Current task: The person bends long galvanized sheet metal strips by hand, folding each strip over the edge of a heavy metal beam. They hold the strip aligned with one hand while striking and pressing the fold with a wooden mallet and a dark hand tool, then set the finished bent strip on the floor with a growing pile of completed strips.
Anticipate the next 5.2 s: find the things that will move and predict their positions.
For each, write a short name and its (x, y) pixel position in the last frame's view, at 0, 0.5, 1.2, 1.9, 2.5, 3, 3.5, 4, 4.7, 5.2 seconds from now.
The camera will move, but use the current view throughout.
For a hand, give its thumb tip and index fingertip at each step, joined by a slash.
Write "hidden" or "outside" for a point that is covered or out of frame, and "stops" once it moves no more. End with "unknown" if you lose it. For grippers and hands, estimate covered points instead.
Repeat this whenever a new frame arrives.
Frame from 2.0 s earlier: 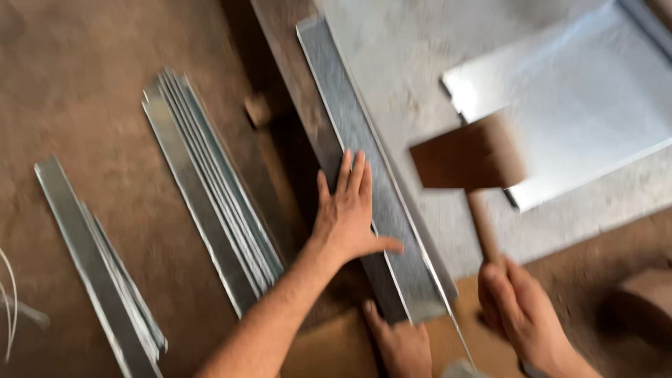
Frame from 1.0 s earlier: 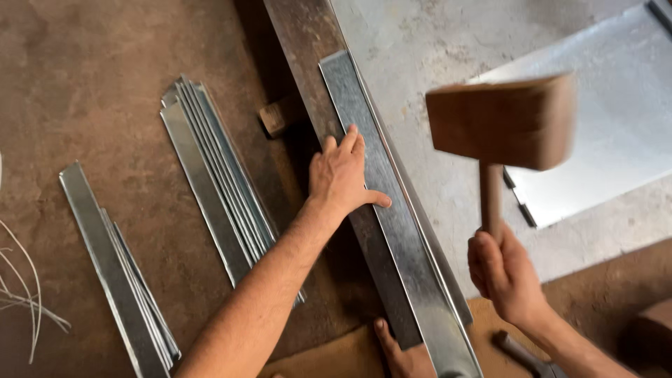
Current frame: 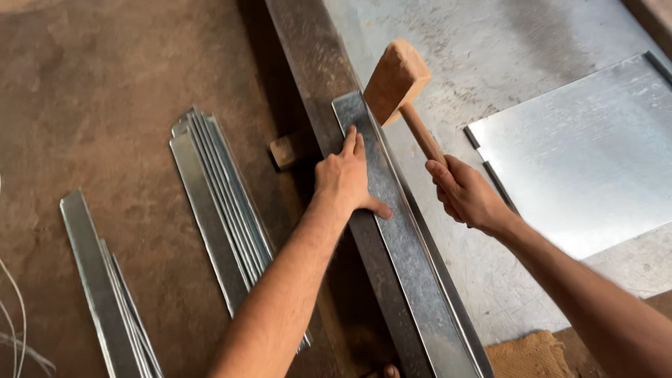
wooden mallet: (401, 97) (460, 174) (488, 228) stops
galvanized metal strip: (401, 236) (381, 235) (341, 203) (345, 191) (361, 182) (363, 191) (367, 205) (368, 213) (375, 234) (375, 250)
dark wide-bladed chisel: outside outside outside (511, 377) (506, 356) outside outside (500, 357) (528, 371) (516, 361)
long thin metal rod: (422, 242) (383, 239) (384, 212) (419, 229) (430, 286) (431, 291) (444, 309) hidden hidden hidden
left hand: (384, 224)/(353, 131) (363, 199)/(306, 148) (346, 213)/(318, 185) (354, 202)/(338, 174) (364, 184)/(346, 152) (362, 185)/(347, 151) (369, 199)/(352, 167) (360, 167)/(332, 144) (359, 183)/(341, 155) (347, 161)/(327, 139)
right hand: (432, 163)/(433, 183) (494, 229)/(511, 233) (515, 368)/outside (484, 323)/(455, 346) (534, 322)/(466, 324) (564, 337)/(486, 325) (601, 370)/(505, 338) (526, 323)/(465, 311) (552, 336)/(480, 319) (551, 330)/(473, 312)

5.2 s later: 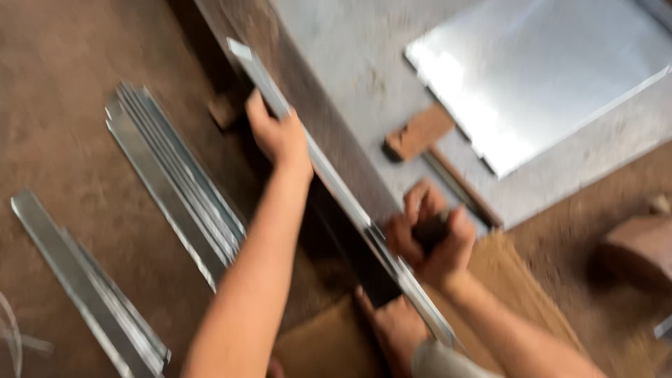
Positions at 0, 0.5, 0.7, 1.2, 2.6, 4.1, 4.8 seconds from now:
galvanized metal strip: (338, 191) (356, 212) (357, 214) (339, 196) (362, 225) (357, 214) (370, 225)
dark wide-bladed chisel: (420, 233) (456, 225) (384, 186) (426, 225) (390, 205) (337, 135) (326, 129)
long thin metal rod: hidden hidden (357, 207) hidden (357, 212) (360, 211) (370, 223)
left hand: (292, 108)/(266, 87) (303, 136)/(279, 112) (308, 137)/(285, 114) (291, 121)/(273, 100) (304, 133)/(280, 111) (260, 75)/(293, 101) (286, 102)/(292, 95)
right hand: (475, 215)/(419, 221) (504, 209)/(434, 210) (425, 160)/(386, 179) (453, 214)/(407, 216) (472, 195)/(412, 203) (354, 93)/(336, 122) (363, 80)/(338, 116)

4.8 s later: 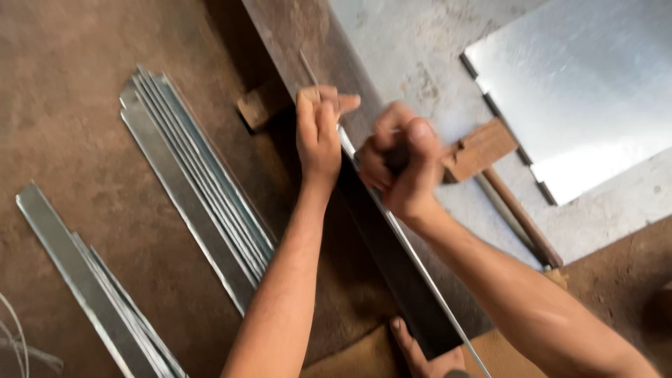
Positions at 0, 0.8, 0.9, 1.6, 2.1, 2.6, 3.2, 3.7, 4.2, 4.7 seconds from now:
galvanized metal strip: (410, 250) (414, 264) (410, 253) (417, 256) (417, 262) (419, 267) (402, 257) (380, 226) (395, 242) (373, 206)
dark wide-bladed chisel: (393, 161) (351, 119) (371, 116) (414, 164) (382, 124) (426, 201) (457, 227) (477, 260) (469, 246) (463, 221)
long thin metal rod: (410, 247) (414, 257) (411, 245) (417, 249) (418, 252) (422, 262) (376, 201) (380, 208) (385, 216) (376, 198)
left hand: (325, 107)/(332, 99) (314, 102)/(321, 109) (315, 105)/(324, 108) (319, 104)/(331, 106) (318, 106)/(330, 105) (316, 110)/(325, 114) (326, 129)/(305, 103) (320, 120)/(302, 96) (348, 156)/(321, 129) (320, 115)/(302, 85)
right hand: (455, 114)/(403, 142) (378, 57)/(357, 105) (395, 58)/(363, 107) (470, 122)/(417, 155) (402, 65)/(366, 111) (478, 171)/(417, 173) (503, 190)/(431, 200) (534, 242)/(463, 242) (532, 222)/(455, 228) (501, 198)/(437, 209)

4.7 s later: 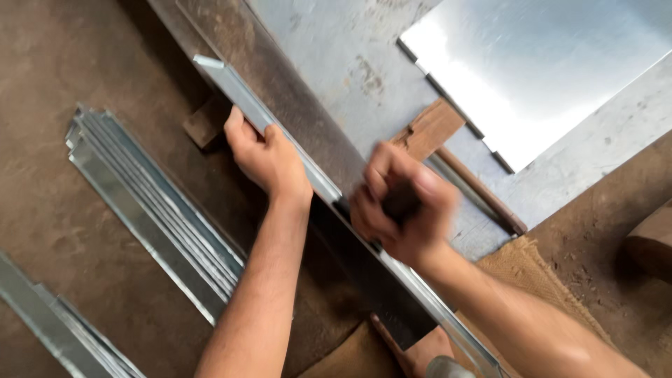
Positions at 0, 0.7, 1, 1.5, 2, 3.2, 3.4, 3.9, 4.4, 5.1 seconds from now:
wooden mallet: (435, 142) (435, 142) (435, 142) (435, 142) (435, 142) (445, 138) (415, 99) (338, 37) (346, 41) (387, 69)
galvanized metal strip: (339, 205) (336, 202) (306, 167) (287, 150) (318, 234) (381, 226) (385, 218) (389, 222) (388, 220) (378, 206)
dark wide-bladed chisel: (394, 205) (449, 251) (438, 238) (484, 278) (532, 304) (519, 316) stops
long thin metal rod: (341, 196) (348, 201) (318, 167) (302, 152) (324, 212) (387, 207) (389, 193) (389, 191) stops
left hand: (269, 124)/(245, 97) (324, 186)/(295, 160) (279, 127)/(254, 107) (260, 112)/(231, 85) (297, 215)/(252, 210) (334, 165)/(286, 131) (341, 177)/(288, 113) (351, 191)/(290, 106) (351, 192)/(288, 103) (329, 174)/(270, 87)
right hand: (430, 175)/(382, 197) (506, 211)/(422, 230) (472, 192)/(407, 214) (500, 245)/(441, 253) (490, 302)/(496, 291) (484, 189)/(502, 187) (456, 174)/(456, 179) (388, 124)/(382, 92) (396, 126)/(386, 94) (442, 162)/(429, 119)

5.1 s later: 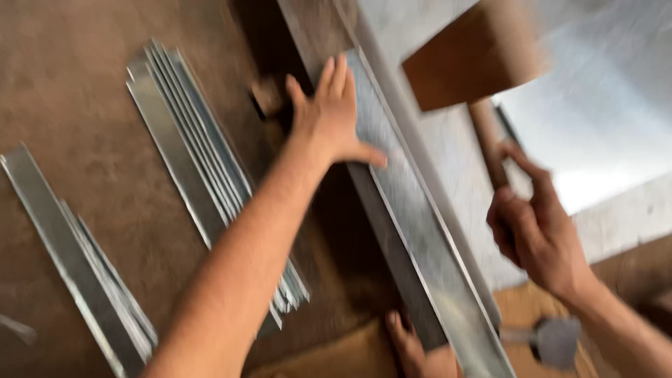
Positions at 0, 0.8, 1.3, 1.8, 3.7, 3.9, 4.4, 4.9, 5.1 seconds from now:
wooden mallet: (477, 86) (466, 193) (468, 242) (494, 295) (525, 262) stops
galvanized metal strip: (413, 215) (416, 221) (447, 234) (443, 196) hidden outside (73, 291) stops
galvanized metal strip: (189, 189) (189, 189) (189, 189) (189, 189) (189, 189) (189, 189) (189, 189) (285, 193) (377, 187)
long thin metal rod: (430, 200) (421, 205) (423, 214) (415, 207) (595, 111) (351, 70) (430, 102) (438, 157) (409, 160)
left hand: (374, 172)/(341, 74) (382, 213)/(349, 115) (422, 279)/(379, 176) (403, 230)/(353, 128) outside outside (198, 229)/(181, 223) (322, 186)/(305, 173) (394, 180)/(375, 157)
right hand: (504, 188)/(498, 144) (507, 279)/(499, 231) (512, 337)/(507, 287) outside/(526, 333) (401, 294)/(401, 278) (393, 285)/(389, 274) (409, 310)/(405, 278) (446, 310)/(439, 288) (470, 309)/(469, 290)

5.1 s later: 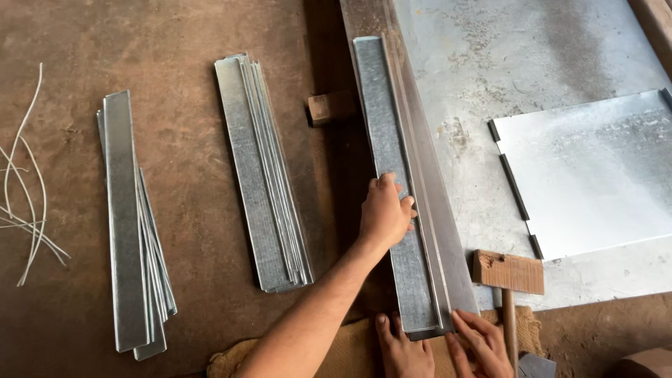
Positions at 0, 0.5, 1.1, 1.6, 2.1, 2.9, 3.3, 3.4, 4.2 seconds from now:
wooden mallet: (508, 285) (508, 285) (524, 280) (471, 285) (474, 273) (500, 292) (453, 254) (521, 281) (441, 136)
galvanized metal strip: (394, 184) (395, 184) (385, 172) (384, 166) (385, 163) (382, 169) (385, 157) (384, 162) (384, 204)
long thin metal rod: (420, 189) (401, 187) (407, 223) (407, 232) (407, 230) (404, 233) (404, 224) (404, 224) (400, 192)
left hand: (405, 196)/(393, 174) (426, 225)/(395, 185) (416, 202)/(397, 169) (410, 181)/(394, 150) (407, 177)/(392, 146) (405, 177)/(390, 146) (406, 177)/(392, 145) (407, 177)/(392, 145) (403, 158)/(383, 128)
right hand: (452, 337)/(454, 317) (430, 354)/(437, 337) (525, 359)/(523, 370) (479, 364)/(471, 356) (474, 356)/(465, 356) (484, 371)/outside (493, 365)/(479, 361) (491, 364)/(477, 373) (461, 203)/(466, 185)

